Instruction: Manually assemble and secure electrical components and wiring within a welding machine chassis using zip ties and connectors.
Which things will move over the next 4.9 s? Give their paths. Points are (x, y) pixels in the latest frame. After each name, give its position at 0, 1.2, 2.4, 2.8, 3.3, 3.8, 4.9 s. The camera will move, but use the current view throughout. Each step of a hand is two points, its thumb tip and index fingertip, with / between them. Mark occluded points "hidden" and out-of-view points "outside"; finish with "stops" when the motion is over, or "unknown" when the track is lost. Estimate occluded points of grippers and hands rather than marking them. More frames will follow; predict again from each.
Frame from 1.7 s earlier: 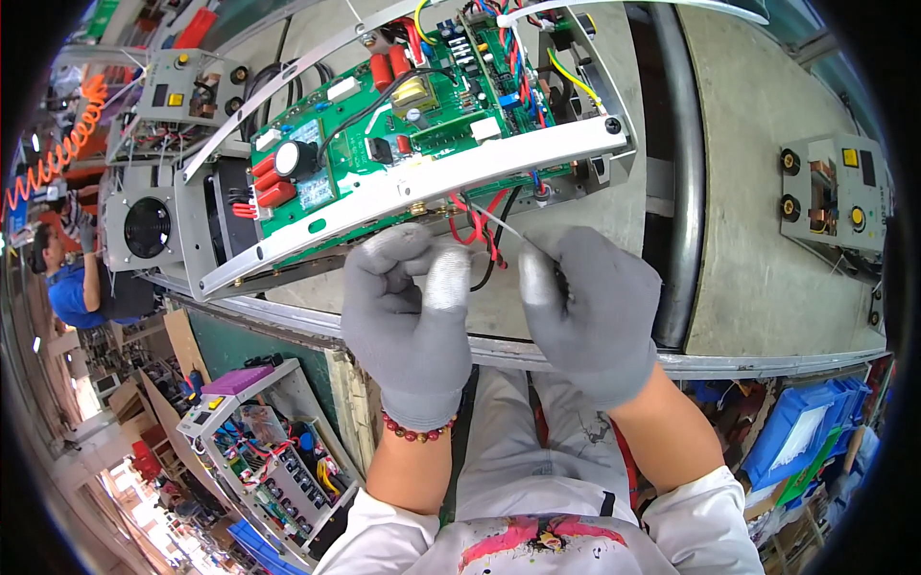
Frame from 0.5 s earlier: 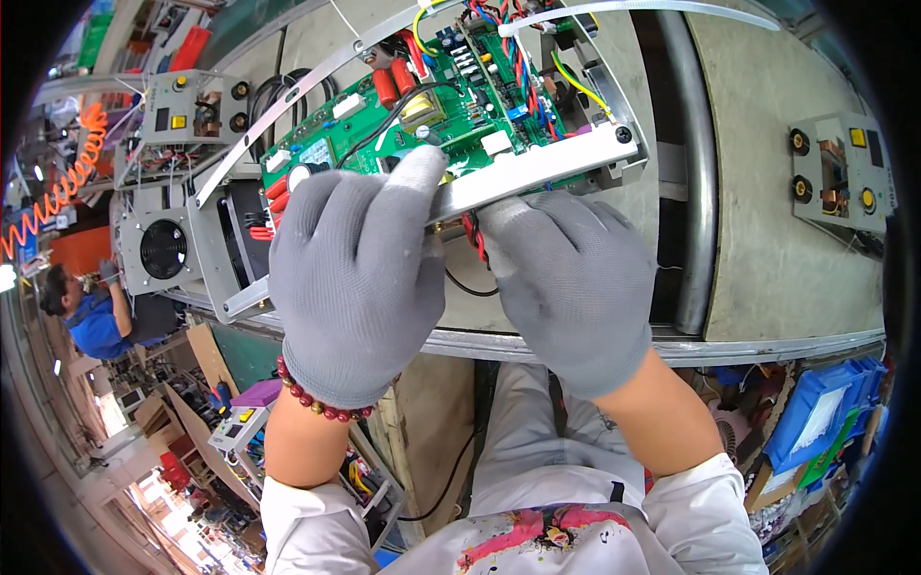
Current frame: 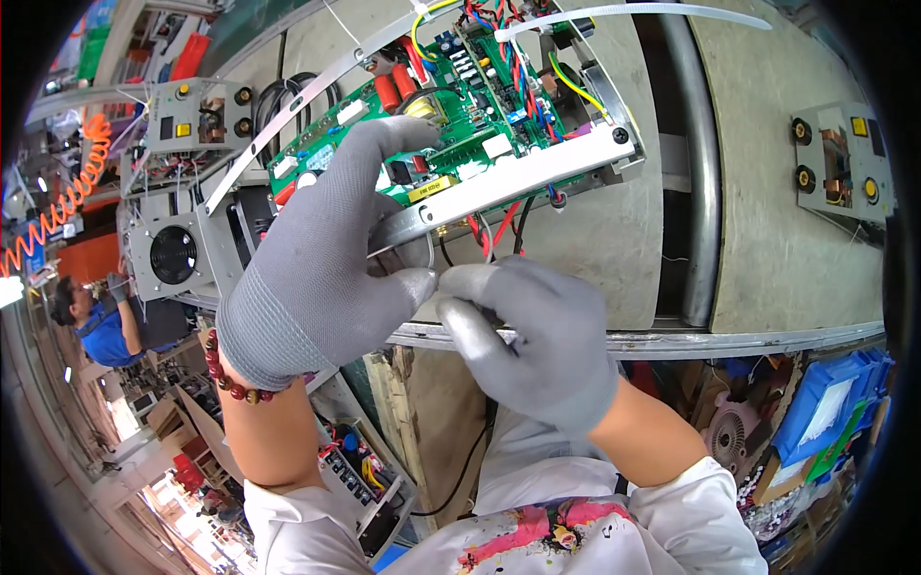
white zip tie: (430, 252) (489, 266) (486, 274) (478, 270) (465, 261) (456, 250) (436, 291)
left hand: (412, 272)/(423, 142) (449, 249)/(481, 241) (454, 271)/(480, 265) (481, 288)/(494, 278) (436, 245)/(458, 255) (430, 237)/(445, 240) (483, 339)/(458, 316)
right hand: (458, 318)/(456, 277) (525, 284)/(512, 272) (512, 302)/(514, 276) (500, 292)/(509, 273) (482, 340)/(492, 327) (465, 311)/(486, 296) (825, 424)/(826, 424)

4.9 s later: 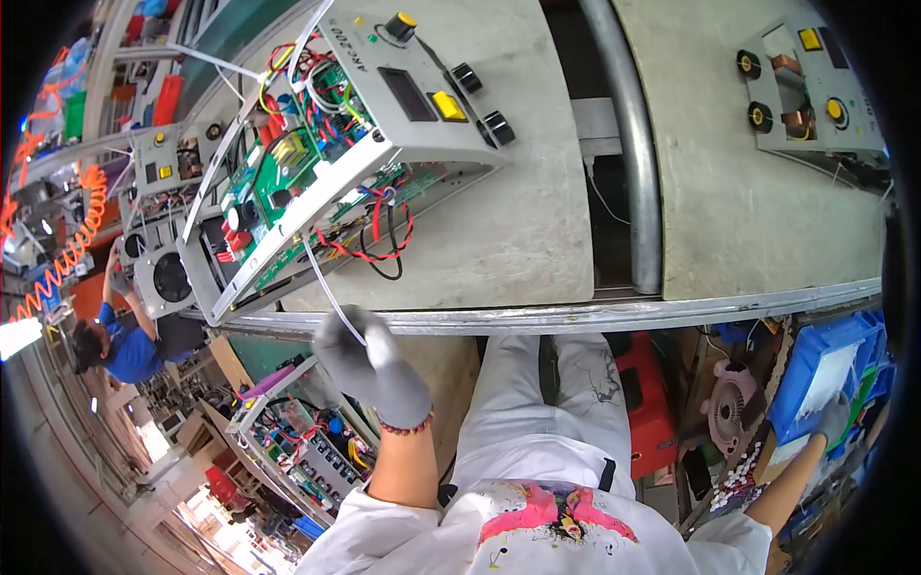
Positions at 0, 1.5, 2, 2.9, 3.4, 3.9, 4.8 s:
white zip tie: (324, 283) (397, 290) stops
white zip tie: hidden (485, 208) (431, 210) (450, 238) (447, 246) (448, 231) hidden
red and black wire bundle: (377, 252) (413, 215) (427, 211) (433, 211) (427, 213) (433, 219) (392, 203)
left hand: (392, 320)/(365, 301) (426, 218)/(434, 211) (446, 224)/(444, 209) (455, 238)/(442, 221) (453, 237)/(440, 219) (452, 246)/(443, 226) (407, 219)/(383, 206)
right hand: (834, 392)/(836, 392) (541, 217)/(536, 205) (477, 204)/(477, 192) (504, 281)/(473, 265) (479, 263)/(482, 259) (470, 246)/(477, 231) (436, 378)/(433, 341)

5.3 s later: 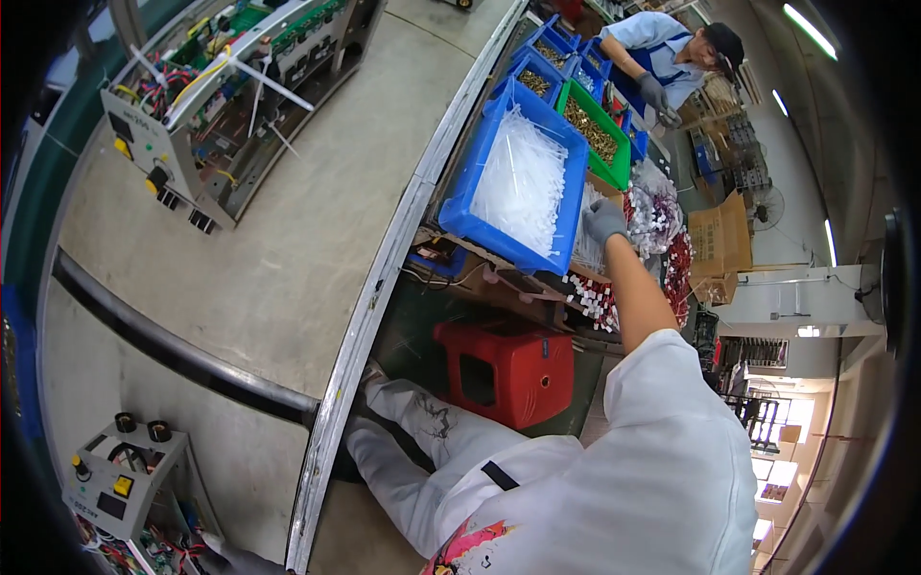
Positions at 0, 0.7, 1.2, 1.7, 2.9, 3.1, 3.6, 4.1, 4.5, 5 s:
white zip tie: hidden hidden (283, 440) (187, 497) hidden hidden (212, 514) (210, 510) stops
red and black wire bundle: (184, 549) (191, 550) (203, 545) (201, 524) (179, 489) (182, 490) (192, 471) (195, 521) stops
left hand: (203, 533)/(197, 535) (206, 534)/(196, 537) (221, 532)/(209, 533) (219, 513)/(204, 520) (194, 508)/(194, 508) (194, 509)/(193, 506) (205, 486)/(205, 485) (226, 521)/(217, 525) (233, 520)/(217, 517) (218, 519)/(204, 515)
right hand: (589, 210)/(596, 205) (636, 182)/(637, 174) (268, 449)/(251, 443) (186, 518)/(180, 509) (184, 489)/(181, 481) (183, 489)/(181, 483) (208, 514)/(196, 513) (195, 516)/(189, 523) (206, 505)/(195, 504) (220, 503)/(205, 499)

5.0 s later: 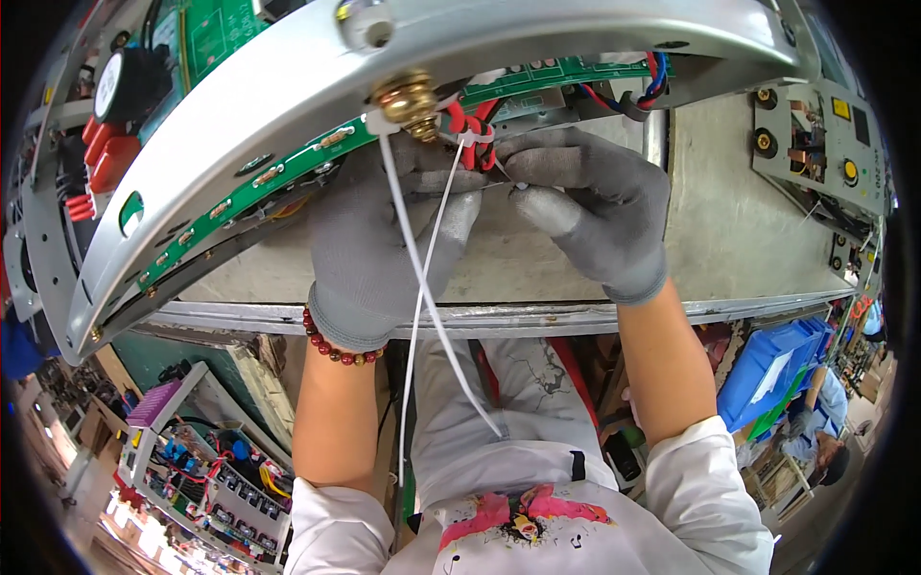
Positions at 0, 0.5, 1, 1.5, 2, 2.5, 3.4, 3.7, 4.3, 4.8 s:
white zip tie: (504, 175) (498, 184) (481, 186) (477, 191) (476, 188) (505, 197) (521, 170) (517, 180) (509, 198) (509, 198)
red and black wire bundle: (472, 138) (472, 138) (472, 138) (472, 138) (472, 138) (468, 150) (476, 153) (477, 136) (477, 102) (429, 124)
left hand: (471, 198)/(460, 164) (460, 205)/(432, 154) (469, 208)/(427, 150) (444, 226)/(415, 182) (457, 201)/(472, 199) (470, 154)/(479, 173) (475, 156)/(471, 162) (510, 182)/(496, 155) (444, 170)/(396, 155) (403, 159)/(368, 152)
right hand: (523, 203)/(514, 169) (509, 206)/(502, 171) (491, 206)/(499, 176) (496, 220)/(501, 200) (486, 229)/(493, 208) (512, 218)/(519, 200) (548, 222)/(553, 203) (517, 251)/(524, 232) (504, 151)/(510, 121) (504, 145)/(520, 128)

